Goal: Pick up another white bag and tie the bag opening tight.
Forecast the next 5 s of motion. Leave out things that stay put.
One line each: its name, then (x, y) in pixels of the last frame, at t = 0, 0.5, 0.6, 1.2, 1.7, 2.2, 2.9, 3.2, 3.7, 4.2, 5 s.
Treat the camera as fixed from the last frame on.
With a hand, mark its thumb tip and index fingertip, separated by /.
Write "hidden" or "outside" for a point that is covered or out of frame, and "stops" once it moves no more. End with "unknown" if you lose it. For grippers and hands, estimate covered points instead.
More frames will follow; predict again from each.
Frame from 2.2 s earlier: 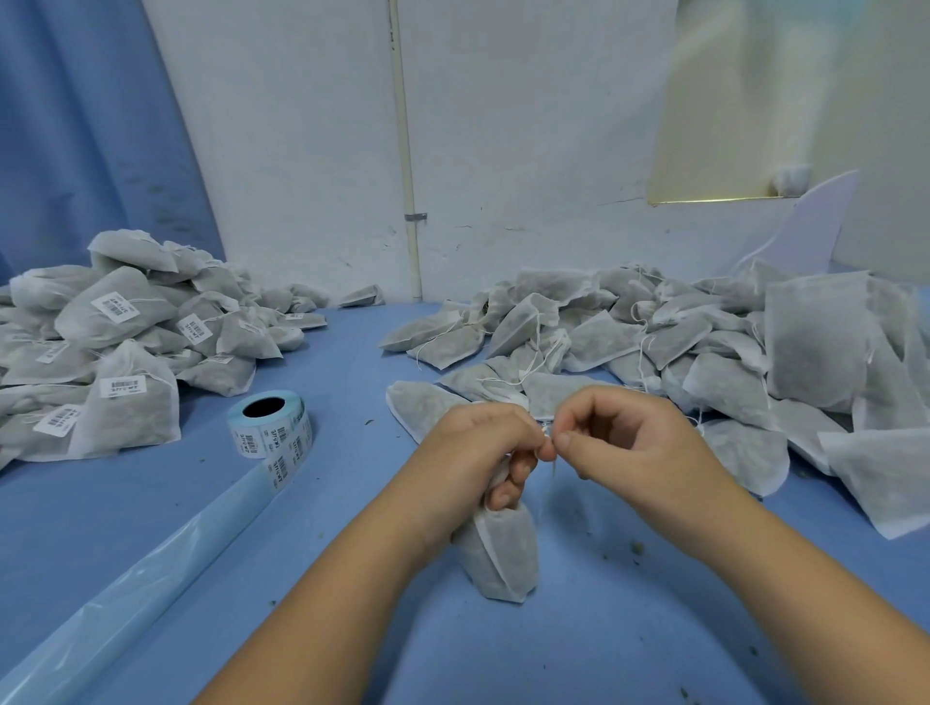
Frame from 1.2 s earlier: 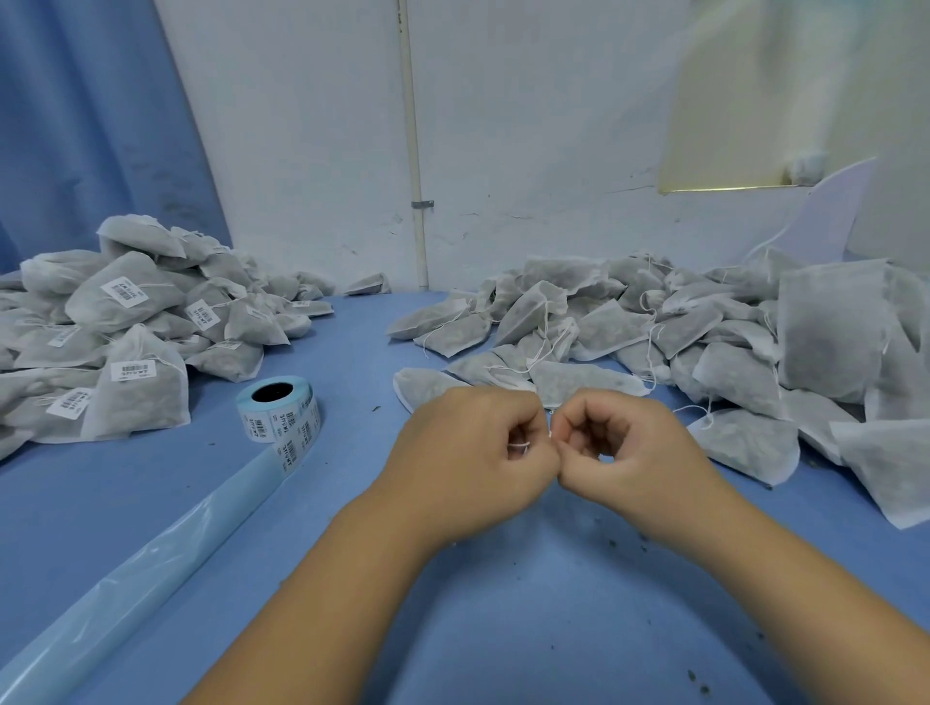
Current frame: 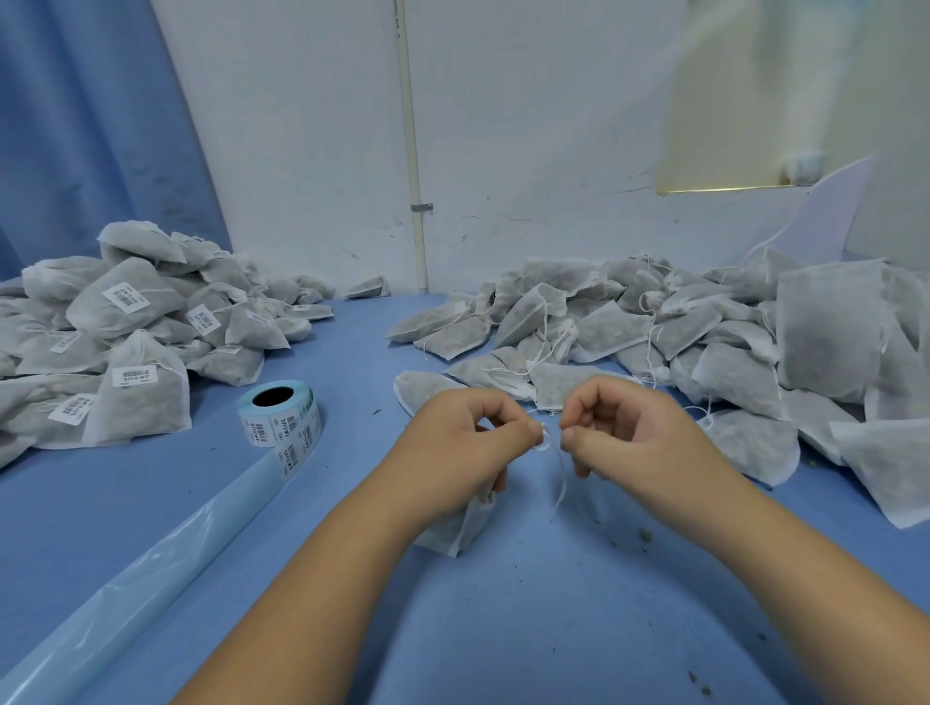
white drawstring bag: (459, 520) (463, 522) (463, 523) (458, 544) (455, 547) (460, 535) (467, 517) (467, 515) (477, 519) (464, 539) (465, 537)
left hand: (547, 431)/(542, 448) (540, 422)/(534, 448) (541, 423)/(534, 448) (545, 430)/(537, 452) (539, 433)/(552, 444) (535, 423)/(530, 446) (533, 417)/(530, 453) (534, 409)/(539, 440) (542, 414)/(543, 443) (551, 420)/(546, 447) (549, 424)/(550, 449)
right hand: (559, 434)/(561, 430) (532, 433)/(544, 419) (538, 431)/(545, 420) (548, 442)/(535, 453) (543, 444)/(546, 469) (542, 444)/(544, 466) (543, 434)/(548, 443) (545, 440)/(536, 444) (547, 439)/(541, 450) (569, 421)/(570, 432) (576, 400)/(598, 408)

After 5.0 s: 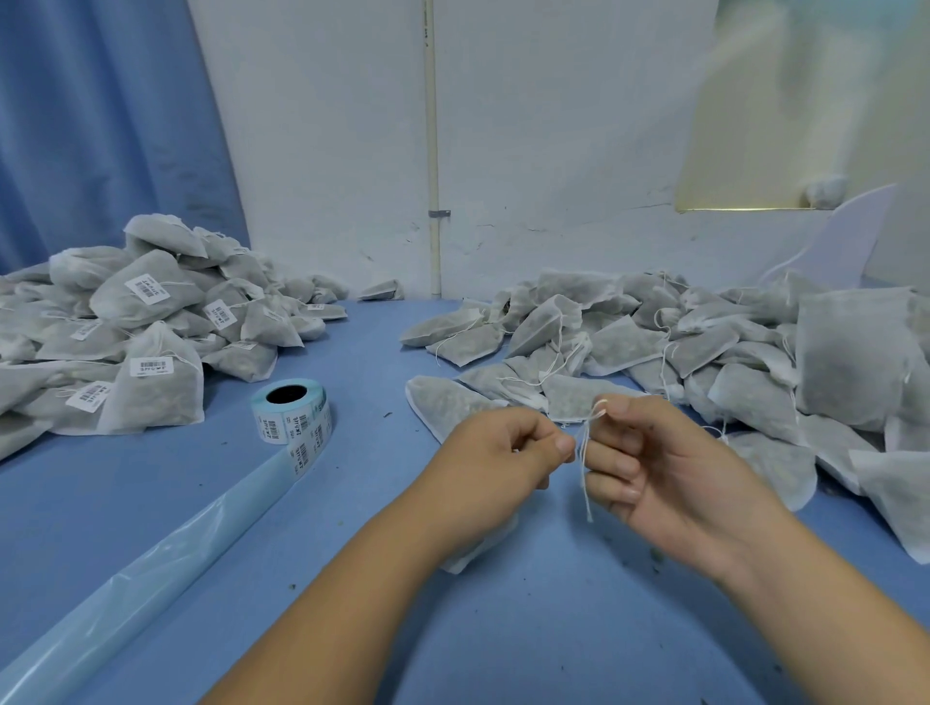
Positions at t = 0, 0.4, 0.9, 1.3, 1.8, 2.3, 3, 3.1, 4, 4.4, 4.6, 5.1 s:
white drawstring bag: (477, 547) (466, 534) (461, 538) (500, 492) (514, 488) (526, 481) (574, 499) (581, 477) (556, 475) (558, 475) (558, 471) (532, 439)
left hand: (564, 436)/(565, 462) (546, 420)/(547, 444) (538, 421)/(537, 444) (547, 466)/(540, 451) (530, 416)/(523, 434) (529, 435)/(536, 434) (579, 432)/(584, 420) (609, 462)/(606, 429) (557, 423)/(552, 426) (547, 420)/(549, 426) (554, 415)/(554, 430) (531, 397)/(534, 408)
right hand: (595, 414)/(618, 424) (604, 429)/(628, 440) (600, 436)/(612, 446) (647, 403)/(660, 411) (588, 421)/(601, 441) (577, 425)/(586, 442) (619, 395)/(622, 406) (625, 382)/(632, 395) (582, 444)/(594, 450) (565, 458)/(572, 466) (563, 452)/(562, 457) (585, 430)/(566, 417)

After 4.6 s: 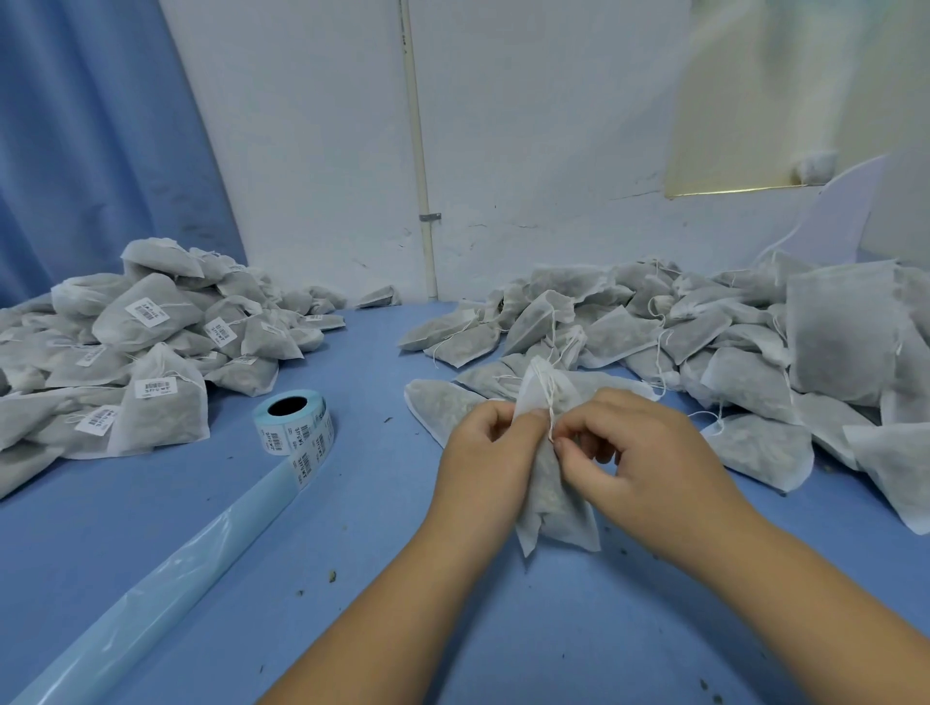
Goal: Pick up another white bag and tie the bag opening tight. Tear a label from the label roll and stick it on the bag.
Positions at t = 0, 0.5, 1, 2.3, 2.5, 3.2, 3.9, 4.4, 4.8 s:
white drawstring bag: (551, 465) (522, 435) (209, 433) (232, 485) (233, 488) (250, 490) (242, 503) (247, 500) (262, 462)
white barcode label: (304, 465) (304, 465) hidden hidden hidden hidden (333, 460) (357, 436) (310, 383)
left hand: (544, 410)/(546, 425) (518, 395)/(523, 405) (200, 412)/(203, 420) (239, 448)/(265, 458) (243, 451)/(248, 465) (254, 449)/(273, 463) (253, 462)/(261, 481) (249, 458)/(249, 472) (259, 424)/(239, 432)
right hand: (555, 447)/(553, 451) (574, 423)/(552, 412) (399, 473)/(372, 466) (299, 460)/(295, 467) (292, 462)/(292, 468) (308, 460)/(306, 470) (353, 456)/(363, 460) (385, 427)/(396, 434) (343, 385)/(340, 395)

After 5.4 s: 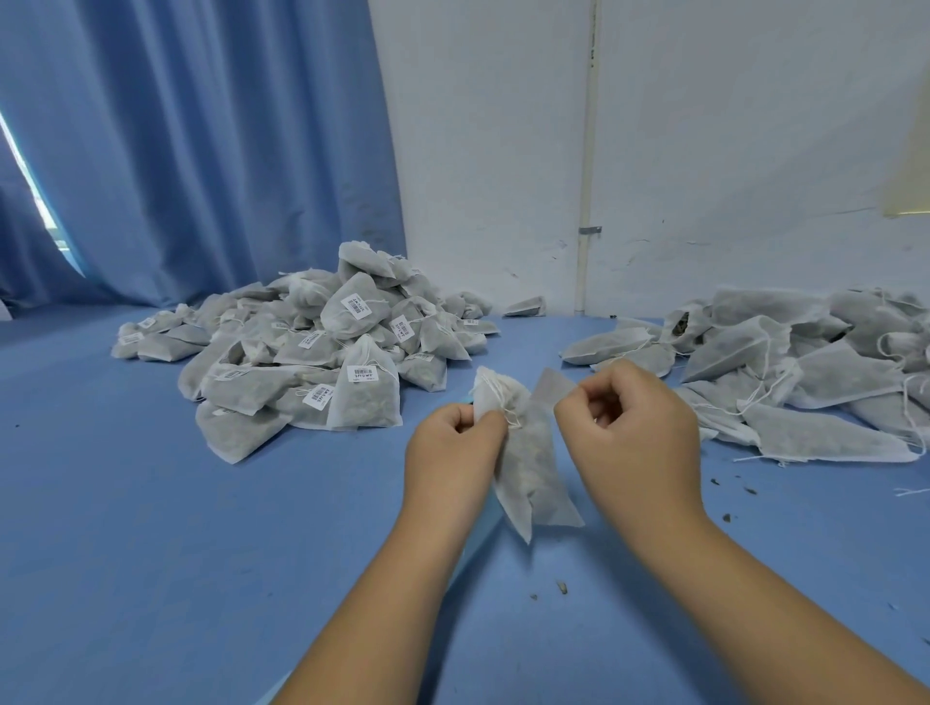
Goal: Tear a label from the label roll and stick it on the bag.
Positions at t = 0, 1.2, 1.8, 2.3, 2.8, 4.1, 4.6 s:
white drawstring bag: (523, 458) (522, 463) (517, 464) (536, 467) (554, 481) (500, 455) (445, 418)
white barcode label: (554, 391) (534, 418) (513, 425) (529, 421) (538, 436) (483, 408) (435, 377)
left hand: (497, 419)/(491, 440) (520, 430)/(512, 449) (510, 423)/(522, 443) (512, 414)/(518, 442) (522, 425)/(538, 439) (488, 394)/(501, 407) (468, 449)/(475, 448)
right hand: (574, 399)/(576, 412) (540, 446)/(537, 440) (534, 470)/(516, 450) (530, 421)/(537, 399) (532, 421)/(528, 431) (489, 448)/(497, 441) (436, 407)/(462, 431)

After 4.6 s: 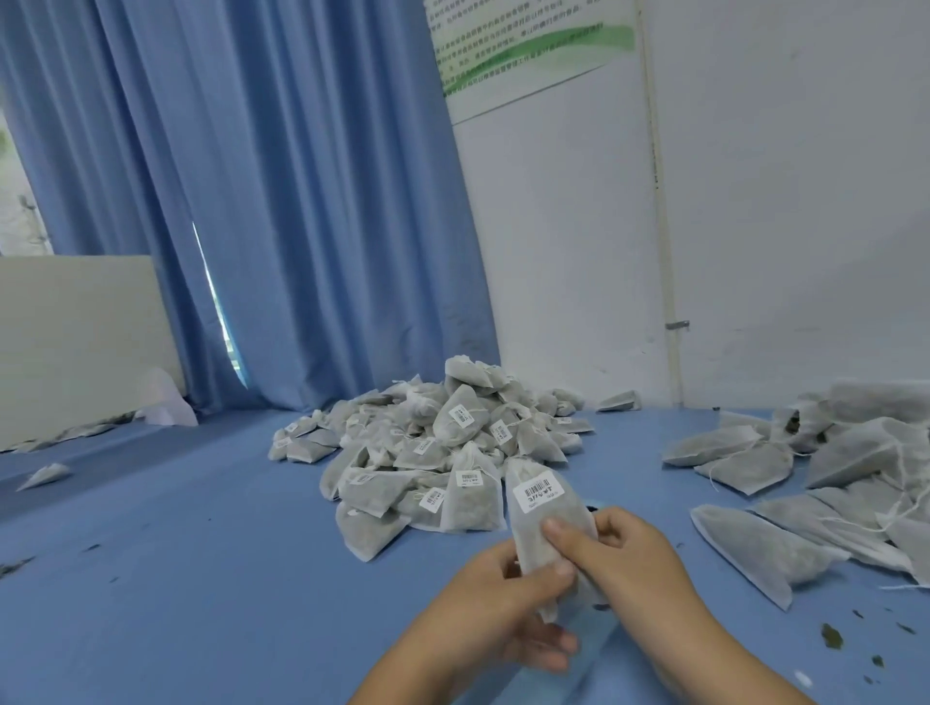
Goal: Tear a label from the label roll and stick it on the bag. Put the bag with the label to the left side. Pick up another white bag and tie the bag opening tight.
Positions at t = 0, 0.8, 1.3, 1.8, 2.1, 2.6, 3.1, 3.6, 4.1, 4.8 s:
white drawstring bag: (549, 531) (411, 454) stops
white barcode label: (538, 491) (416, 431) stops
blue roll of barcode labels: (580, 533) (580, 533) (580, 533) (580, 533) (571, 534) (614, 541) (630, 537) (640, 534) stops
white drawstring bag: (908, 541) (908, 541) (908, 541) (908, 541) (908, 541) (908, 541) (908, 541) (908, 541) outside outside
left hand: (573, 567)/(579, 563) (386, 464)/(377, 459) (446, 474)/(453, 466) (620, 596)/(599, 594) (608, 612)/(582, 617) (541, 613)/(518, 619) (510, 579)/(517, 568) (724, 579)/(735, 571) (820, 603)/(862, 613) (844, 547)/(845, 531)
right hand: (542, 524)/(566, 546) (536, 498)/(528, 525) (558, 481)/(550, 492) (652, 508)/(630, 500) (597, 536)/(592, 532) (600, 507)/(638, 524) (691, 551)/(667, 535) (880, 625)/(840, 599) outside outside

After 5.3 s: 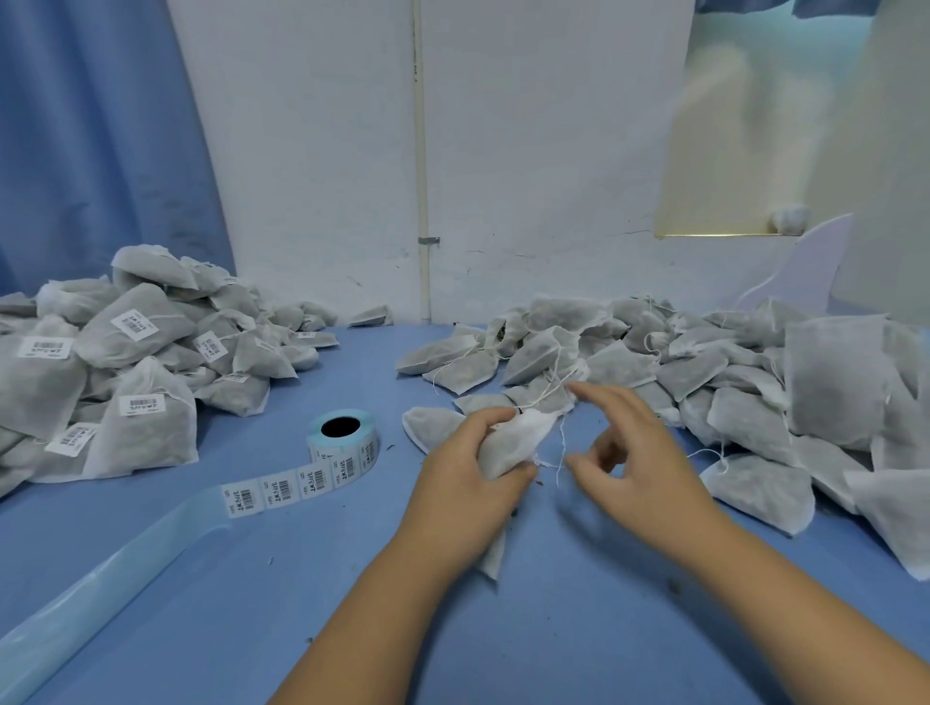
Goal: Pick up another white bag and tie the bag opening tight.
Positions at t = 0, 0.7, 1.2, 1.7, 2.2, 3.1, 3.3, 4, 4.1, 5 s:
white drawstring bag: (504, 468) (507, 464) (528, 482) (447, 535) (525, 538) (519, 525) (516, 517) (541, 491) (537, 490) (499, 542)
left hand: (531, 465)/(526, 416) (476, 483)/(512, 412) (519, 508)/(538, 501) (587, 452)/(591, 410) (561, 459)/(576, 495) (569, 463)/(585, 464) (555, 457)/(575, 443) (565, 476)/(569, 493) (565, 480)/(573, 506) (536, 459)/(549, 483)
right hand: (567, 457)/(557, 387) (560, 460)/(574, 487) (573, 447)/(625, 459) (579, 465)/(595, 483) (592, 450)/(586, 470) (556, 455)/(565, 461) (545, 457)/(549, 465) (573, 467)/(576, 472) (571, 468)/(573, 473) (550, 459)/(554, 468)

